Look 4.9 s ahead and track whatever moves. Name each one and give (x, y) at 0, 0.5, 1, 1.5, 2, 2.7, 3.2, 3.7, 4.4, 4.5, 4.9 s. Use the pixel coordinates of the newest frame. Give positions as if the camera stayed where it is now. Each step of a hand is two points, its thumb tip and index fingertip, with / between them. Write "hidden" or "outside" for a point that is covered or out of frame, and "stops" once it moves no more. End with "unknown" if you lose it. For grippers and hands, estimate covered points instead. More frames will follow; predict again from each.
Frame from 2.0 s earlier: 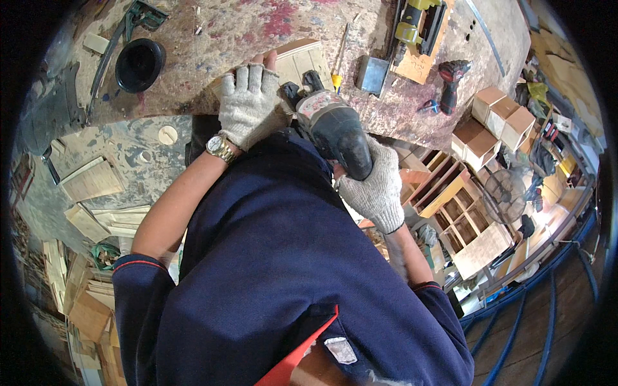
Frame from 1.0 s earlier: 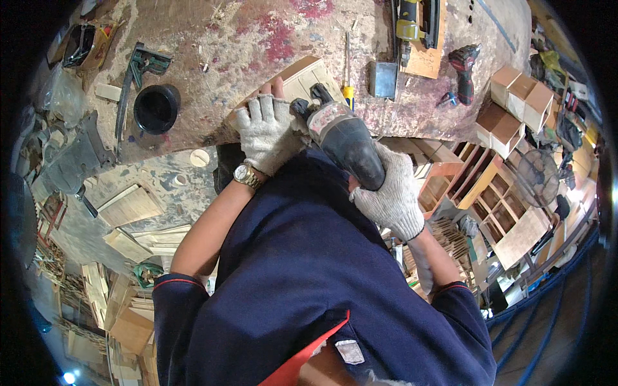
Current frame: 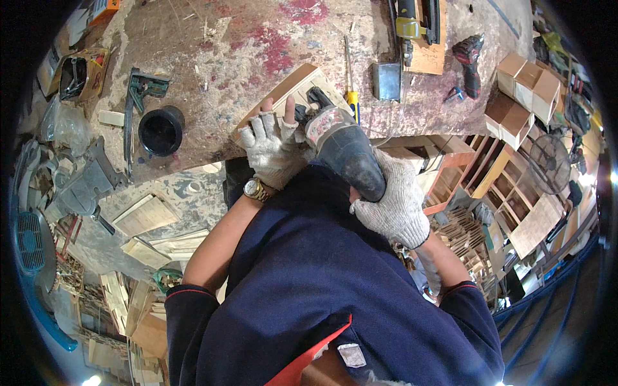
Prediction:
dark cordless jigsaw: (340, 144) (338, 139) (345, 133) (344, 130) (339, 128) (332, 121) (334, 119) (410, 155) (391, 161) (390, 161) (388, 157)
left hand: (311, 135)/(289, 97) (309, 134)/(286, 112) (308, 137)/(292, 110) (309, 136)/(291, 112) (311, 142)/(294, 109) (311, 142)/(295, 110) (306, 128)/(283, 99) (303, 129)/(270, 100) (302, 123)/(283, 73) stops
right hand: (358, 190)/(363, 162) (352, 194)/(358, 159) (354, 185)/(367, 149) (354, 180)/(365, 148) (348, 180)/(365, 143) (346, 170)/(356, 139) (346, 147)/(349, 127) (420, 194)/(438, 159) (412, 206)/(412, 180) (411, 206)/(412, 177) (402, 199)/(405, 169)

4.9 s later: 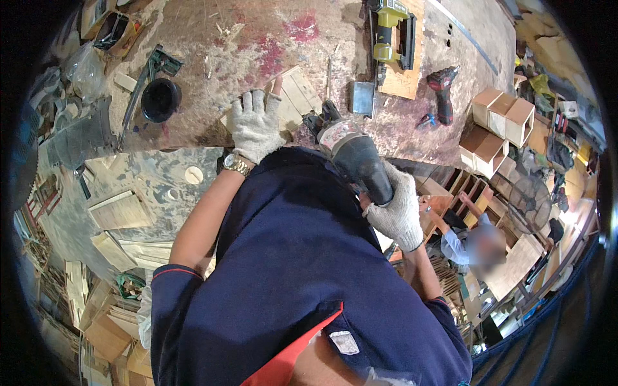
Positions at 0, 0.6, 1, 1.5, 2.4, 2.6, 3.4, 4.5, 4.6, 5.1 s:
dark cordless jigsaw: (352, 152) (346, 150) (342, 148) (329, 136) (334, 142) (335, 141) (336, 136) (332, 133) (332, 133) (330, 128)
left hand: (283, 122)/(276, 74) (279, 128)/(277, 76) (280, 126)/(277, 75) (281, 115)/(278, 73) (274, 115)/(281, 79) (274, 115)/(282, 79) (272, 114)/(270, 79) (268, 112)/(265, 81) (269, 111)/(265, 80) (295, 127)/(266, 77)
right hand: (365, 193)/(369, 165) (359, 192)/(364, 166) (343, 189)/(356, 160) (332, 173)/(339, 151) (337, 175)/(345, 162) (339, 174)/(345, 159) (343, 170)/(351, 154) (336, 171)/(342, 150) (336, 170)/(342, 150) (336, 167)/(344, 146)

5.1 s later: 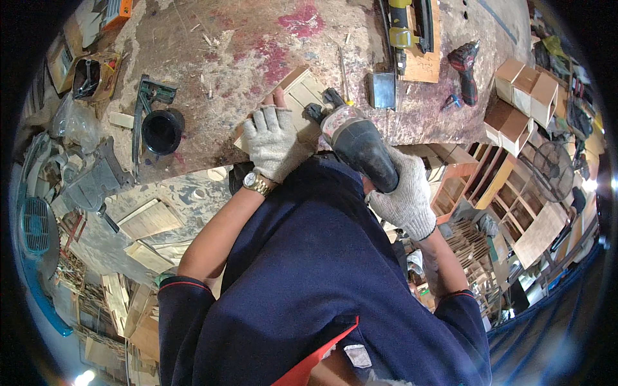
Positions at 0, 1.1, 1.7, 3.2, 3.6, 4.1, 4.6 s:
dark cordless jigsaw: (354, 139) (352, 134) (352, 129) (342, 115) (340, 111) (337, 109) (332, 106)
left hand: (315, 131)/(274, 86) (294, 124)/(278, 87) (299, 124)/(279, 89) (284, 107)/(278, 88) (291, 124)/(279, 92) (292, 126)/(279, 89) (294, 126)/(282, 96)
right hand: (365, 183)/(372, 157) (369, 177)/(371, 151) (369, 175)/(371, 149) (365, 159)/(363, 134) (366, 154)/(361, 124) (363, 156)/(363, 117) (361, 149)/(355, 120)

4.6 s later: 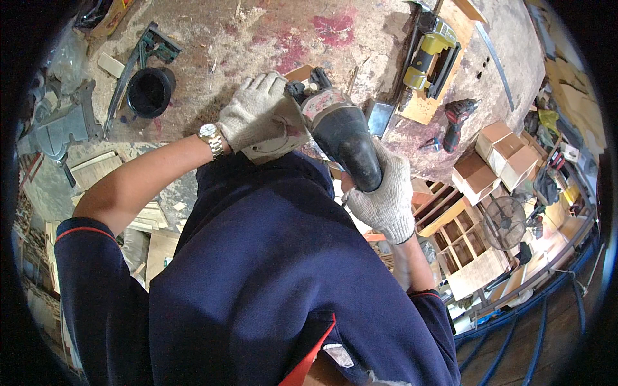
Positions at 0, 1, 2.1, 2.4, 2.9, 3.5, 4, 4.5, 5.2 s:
dark cordless jigsaw: (336, 125) (346, 128) (344, 158) (384, 184) (389, 190) (381, 187) (379, 190) (379, 174) (376, 189)
plywood speaker box: (282, 115) (283, 114) (284, 112) (288, 115) (297, 29) (228, 84) (240, 85) (240, 85) (267, 92)
small rectangular wood offcut: hidden hidden hidden hidden (306, 111) (306, 111) (248, 151) (211, 182) hidden
left hand: (283, 124)/(282, 92) (281, 80)/(273, 59) (269, 69)/(263, 53) (296, 101)/(300, 83) (295, 79)/(285, 53) (269, 67)/(249, 55) (321, 87)/(330, 76) (201, 171)/(200, 153) (255, 79)/(232, 67)
right hand: (349, 175)/(352, 146) (356, 154)/(360, 136) (356, 187)/(360, 161) (384, 208)/(391, 196) (387, 205)/(389, 199) (378, 204)/(380, 198) (373, 208)/(381, 198) (380, 192)/(384, 185) (373, 213)/(378, 206)

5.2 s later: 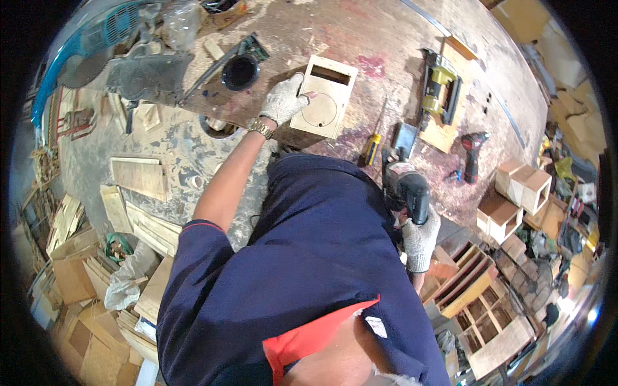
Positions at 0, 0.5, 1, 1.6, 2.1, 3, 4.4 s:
dark cordless jigsaw: (406, 188) (394, 179) (407, 191) (395, 162) (393, 157) (387, 154) (393, 151)
plywood speaker box: (323, 96) (355, 108) (345, 108) (338, 126) stops
left hand: (315, 92)/(300, 83) (376, 90)/(383, 70) (317, 106)/(308, 85) (308, 116)/(321, 104) (308, 117)/(322, 108) (311, 131)/(297, 107) (312, 129)/(300, 107)
right hand: (404, 213)/(408, 207) (402, 212)/(405, 193) (407, 224)/(410, 214) (400, 204)/(409, 187) (399, 193)/(407, 177) (385, 176)/(394, 176) (390, 173)/(402, 170)

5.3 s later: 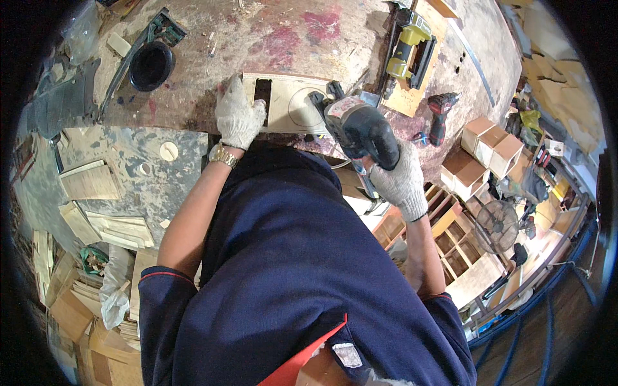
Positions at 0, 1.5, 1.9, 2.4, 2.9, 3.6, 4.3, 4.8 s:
dark cordless jigsaw: (357, 127) (356, 125) (356, 121) (357, 116) (356, 113) (351, 112) (347, 113) (345, 112)
left hand: (259, 102)/(237, 75) (256, 85)/(247, 55) (256, 85)/(246, 54) (256, 84)/(245, 54) (255, 86)/(246, 54) (258, 79)/(249, 48) (255, 75)/(253, 42) (256, 71)/(256, 41)
right hand: (365, 161)/(372, 146) (363, 159)/(371, 145) (365, 156)/(371, 141) (366, 152)/(370, 135) (369, 149)/(372, 133) (370, 149)/(373, 130) (366, 149)/(368, 131) (365, 149)/(366, 129)

